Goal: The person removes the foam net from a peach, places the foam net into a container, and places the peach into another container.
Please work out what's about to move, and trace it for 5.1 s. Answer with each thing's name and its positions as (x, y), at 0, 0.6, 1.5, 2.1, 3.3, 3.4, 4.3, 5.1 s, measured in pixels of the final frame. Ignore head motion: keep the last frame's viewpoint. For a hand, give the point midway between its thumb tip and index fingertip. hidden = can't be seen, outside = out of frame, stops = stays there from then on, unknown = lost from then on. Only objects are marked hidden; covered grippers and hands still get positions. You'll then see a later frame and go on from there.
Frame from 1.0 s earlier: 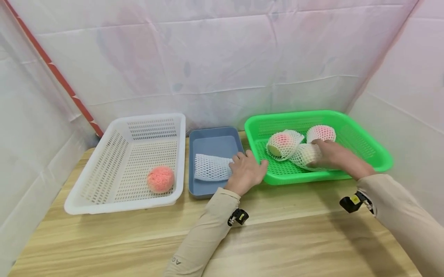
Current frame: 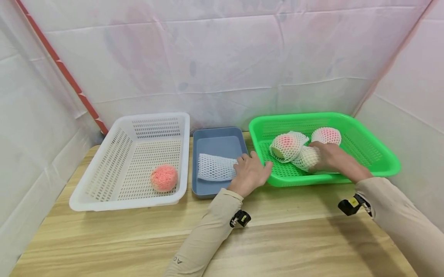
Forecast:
pink and yellow peach: (310, 158) (317, 151) (306, 147) (283, 150) (259, 162) (255, 164) (235, 193) (228, 207)
white foam net sleeve: (308, 158) (314, 151) (302, 146) (278, 151) (256, 162) (253, 163) (232, 193) (226, 208)
left hand: (269, 159) (269, 161) (262, 162) (234, 169) (224, 179) (225, 180) (218, 186) (214, 182)
right hand: (318, 159) (328, 152) (316, 146) (291, 151) (265, 162) (262, 165) (243, 196) (237, 214)

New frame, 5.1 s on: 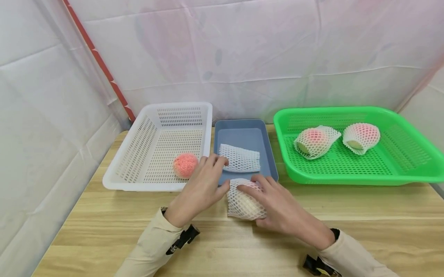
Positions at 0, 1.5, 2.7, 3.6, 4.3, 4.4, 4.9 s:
pink and yellow peach: (247, 200) (248, 211) (248, 211) (245, 213) (242, 215) (241, 215) (249, 205)
white foam net sleeve: (245, 200) (248, 213) (248, 213) (245, 214) (239, 216) (239, 216) (246, 206)
left hand: (234, 174) (218, 148) (232, 180) unknown
right hand: (255, 207) (278, 148) (265, 176) (250, 210) (247, 219) (246, 219) (253, 207)

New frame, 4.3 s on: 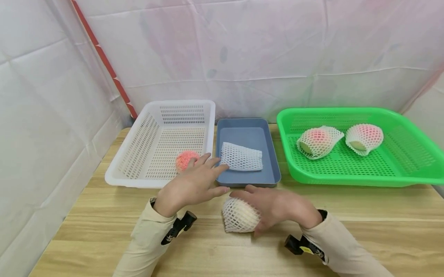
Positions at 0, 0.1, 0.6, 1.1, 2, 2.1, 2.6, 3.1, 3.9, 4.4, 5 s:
pink and yellow peach: (244, 213) (243, 213) (252, 203) (266, 160) (268, 145) (269, 146) (271, 148) (268, 147) (267, 148) (268, 145) (267, 143)
white foam net sleeve: (241, 214) (241, 214) (249, 204) (262, 161) (263, 144) (265, 145) (267, 148) (266, 147) (262, 145) (264, 143) (264, 141)
left hand: (236, 181) (235, 181) (237, 171) (242, 152) (245, 123) (245, 120) (241, 128) (251, 134) (247, 125) (248, 139) (248, 142)
right hand: (250, 217) (249, 218) (256, 205) (268, 163) (272, 147) (274, 149) (276, 150) (275, 150) (271, 150) (272, 147) (273, 145)

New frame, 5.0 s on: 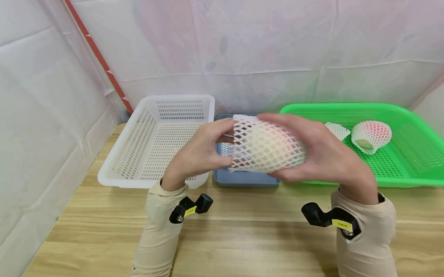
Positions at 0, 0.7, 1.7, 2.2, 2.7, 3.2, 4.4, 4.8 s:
pink and yellow peach: (269, 146) (261, 129) (253, 116) (253, 116) (248, 115) (245, 117) (241, 116) (239, 116)
white foam net sleeve: (266, 145) (263, 129) (256, 117) (256, 117) (253, 117) (250, 118) (254, 117) (257, 115)
left hand: (249, 145) (241, 133) (239, 123) (239, 124) (242, 122) (244, 122) (241, 119) (243, 118)
right hand: (276, 149) (281, 131) (278, 114) (279, 115) (275, 112) (275, 110) (289, 108) (294, 107)

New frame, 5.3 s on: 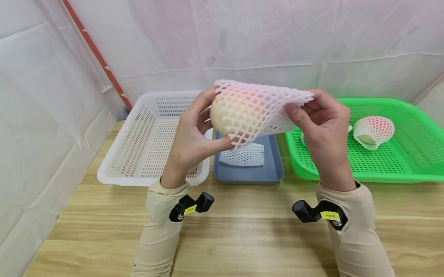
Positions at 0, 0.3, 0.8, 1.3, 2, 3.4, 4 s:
pink and yellow peach: (237, 112) (237, 113) (237, 113) (235, 111) (233, 112) (230, 110) (227, 109)

